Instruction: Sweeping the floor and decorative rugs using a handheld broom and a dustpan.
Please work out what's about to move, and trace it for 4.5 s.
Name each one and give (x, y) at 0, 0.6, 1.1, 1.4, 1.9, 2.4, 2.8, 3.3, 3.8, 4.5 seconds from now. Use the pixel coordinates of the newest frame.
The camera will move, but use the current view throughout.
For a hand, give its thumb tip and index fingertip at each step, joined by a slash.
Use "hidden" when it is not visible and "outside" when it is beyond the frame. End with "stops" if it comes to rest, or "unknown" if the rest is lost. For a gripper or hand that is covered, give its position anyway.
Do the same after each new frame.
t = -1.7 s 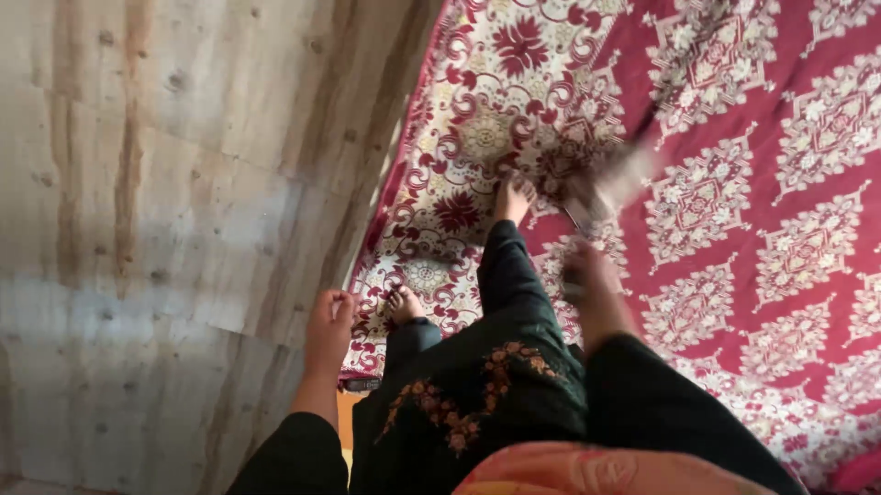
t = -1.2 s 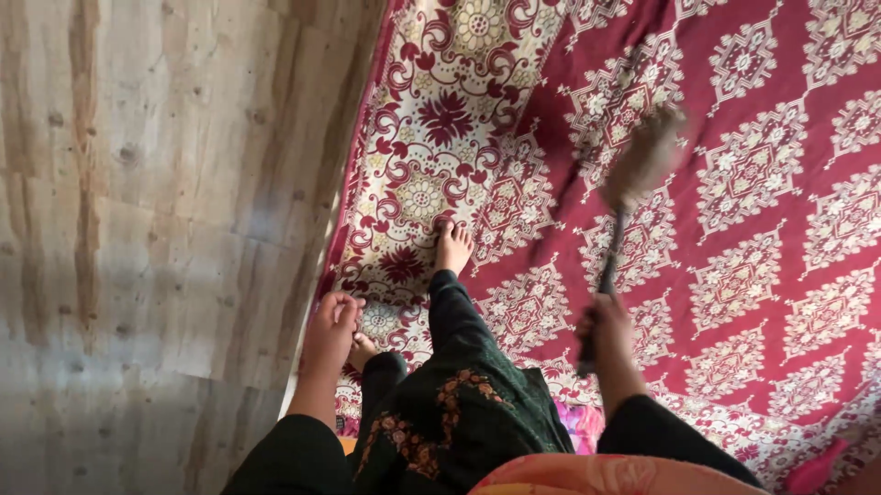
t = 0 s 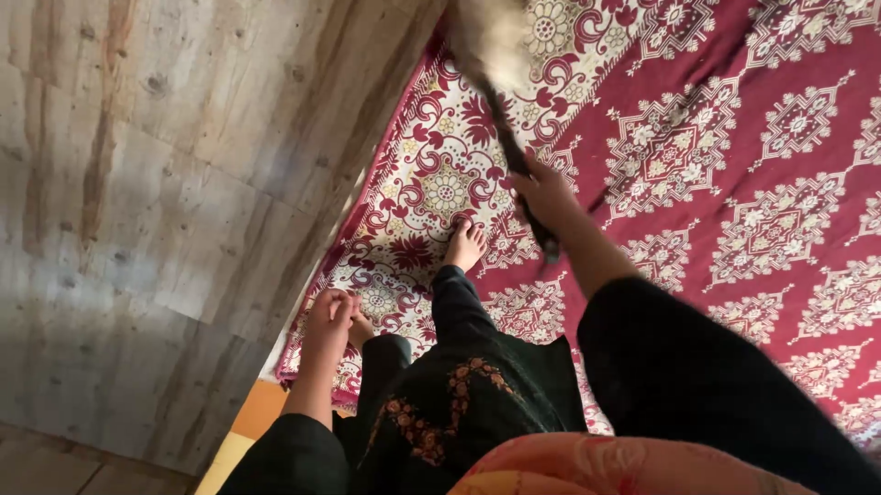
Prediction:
grass broom with black handle: (496, 107) (546, 254) (547, 166) (639, 195) (681, 4) outside (631, 239) (315, 310) (381, 386) (372, 427)
left hand: (348, 298)/(351, 300) (332, 311)/(336, 312) (342, 287)/(344, 289) (377, 217)/(378, 222) (353, 64)/(354, 75) outside/(374, 9) (307, 207)/(309, 213) (263, 421)/(265, 419) (262, 473)/(266, 473) (230, 483)/(235, 480)
right hand: (519, 186)/(519, 164) (531, 282)/(533, 292) (543, 271)/(542, 262) (623, 221)/(619, 225) (643, 122)/(637, 123) outside (617, 252)/(613, 260) (341, 397)/(351, 370) (378, 413)/(380, 408) (371, 439)/(372, 445)

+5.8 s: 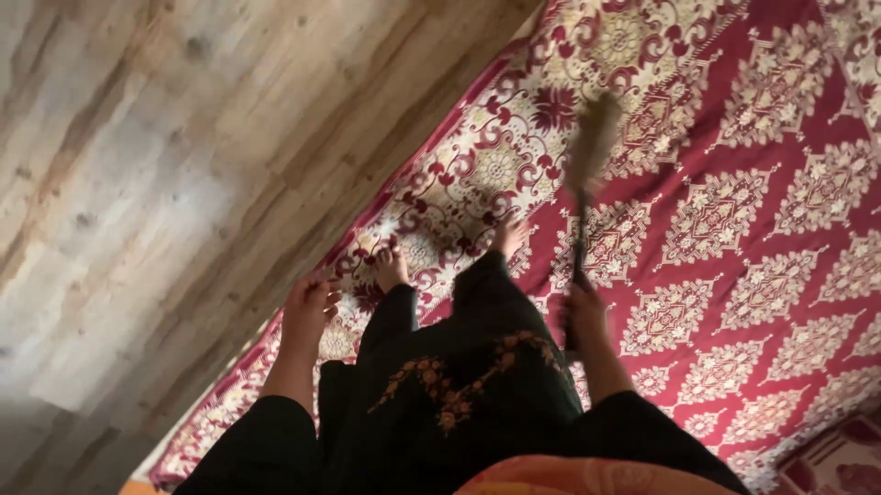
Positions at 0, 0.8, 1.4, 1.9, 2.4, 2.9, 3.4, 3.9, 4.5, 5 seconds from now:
grass broom with black handle: (581, 209) (773, 112) outside (690, 151) (743, 65) outside (853, 64) outside outside outside
left hand: (325, 282)/(327, 283) (621, 131)/(614, 140) (624, 158)/(616, 166) (624, 118)/(616, 129) (587, 107)/(577, 117) (577, 92)/(570, 103) (600, 23)/(593, 30) outside outside outside
right hand: (566, 294)/(572, 279) (749, 189)/(743, 184) (748, 60)/(723, 49) (672, 182)/(661, 189) (729, 151)/(717, 154) outside (857, 77)/(847, 77) outside outside (876, 17)/(873, 24)

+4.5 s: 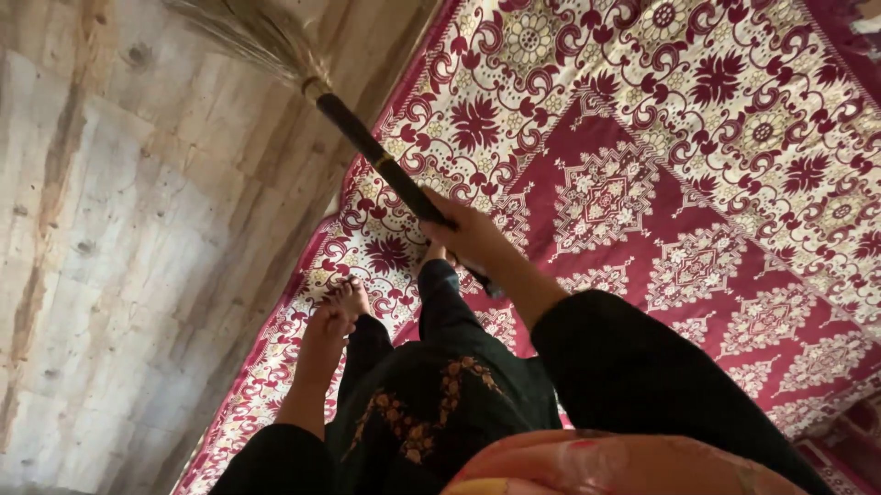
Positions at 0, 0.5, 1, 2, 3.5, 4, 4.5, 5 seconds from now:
grass broom with black handle: (332, 107) (542, 257) (539, 146) (725, 67) outside outside (282, 68) outside
left hand: (345, 311)/(346, 313) (340, 311)/(341, 305) (357, 276)/(357, 276) (370, 89)/(369, 91) outside (486, 32)/(486, 40) (408, 145)/(416, 146) (375, 4)/(381, 13)
right hand: (434, 221)/(433, 186) (528, 281)/(527, 287) (530, 266)/(536, 252) (691, 93)/(684, 99) outside outside (371, 85)/(378, 96) outside/(430, 2)

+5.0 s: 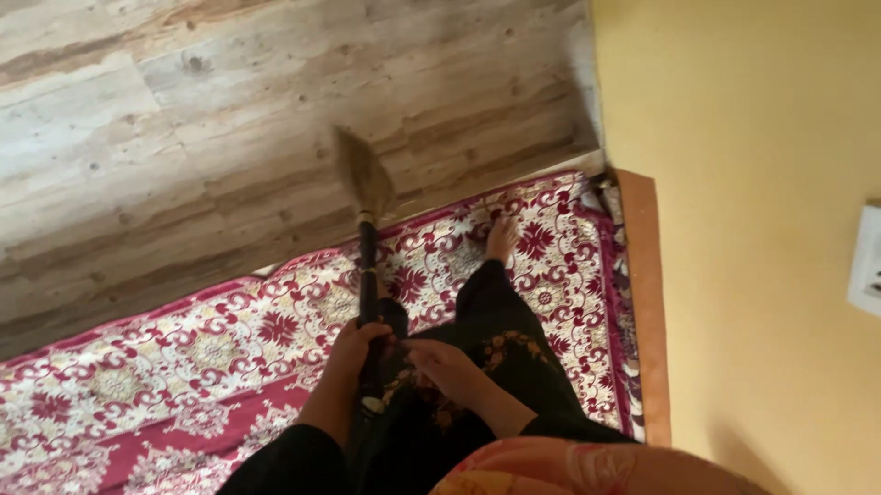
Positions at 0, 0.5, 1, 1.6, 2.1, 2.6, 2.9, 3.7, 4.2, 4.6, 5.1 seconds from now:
grass broom with black handle: (368, 241) (502, 107) (496, 90) (503, 137) (354, 150) (362, 112) (348, 52) (219, 14) (302, 44) outside outside
left hand: (383, 324)/(383, 320) (515, 208)/(506, 217) (507, 157)/(500, 161) (478, 202)/(472, 207) (392, 231)/(381, 227) (381, 169)/(376, 177) (387, 149)/(378, 149) (315, 91)/(310, 100) (326, 111)/(334, 125) (379, 53)/(369, 50) outside
right hand: (416, 353)/(407, 341) (612, 223)/(599, 221) (637, 198)/(624, 198) (618, 182)/(607, 184) (604, 172)/(594, 174) (636, 108)/(625, 113) outside unknown

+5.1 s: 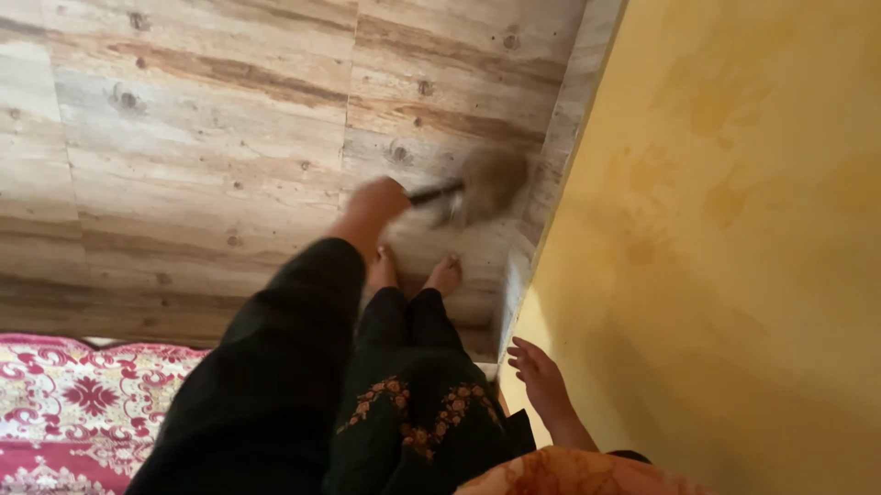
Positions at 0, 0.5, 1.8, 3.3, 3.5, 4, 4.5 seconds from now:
grass broom with black handle: (454, 188) (497, 98) outside outside outside outside outside
left hand: (401, 200)/(397, 196) (427, 174)/(424, 159) outside outside outside outside outside
right hand: (522, 353)/(515, 340) (548, 288)/(539, 276) (619, 98)/(599, 104) unknown

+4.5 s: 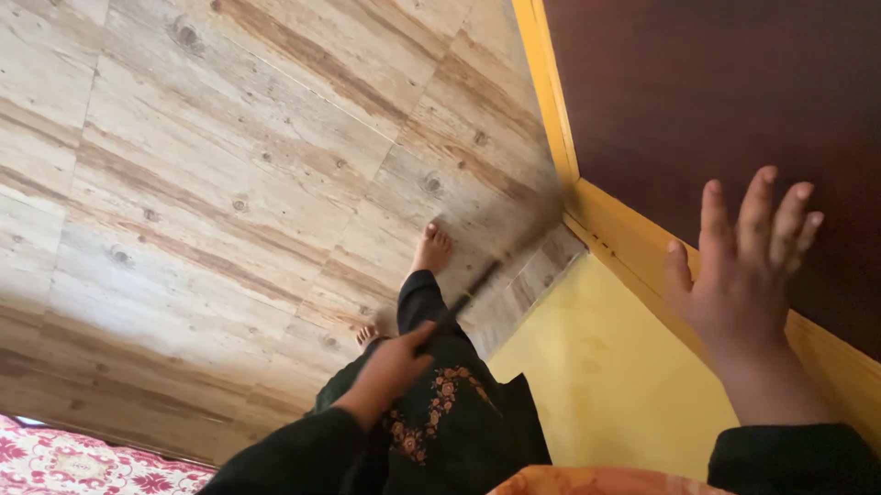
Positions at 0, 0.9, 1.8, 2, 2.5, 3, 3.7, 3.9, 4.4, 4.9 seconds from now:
grass broom with black handle: (489, 272) (433, 94) outside outside outside outside outside outside outside outside
left hand: (426, 355)/(429, 320) (358, 170)/(361, 154) outside outside outside outside outside outside outside outside
right hand: (674, 243)/(713, 185) (652, 108)/(670, 46) outside outside outside outside outside outside outside outside

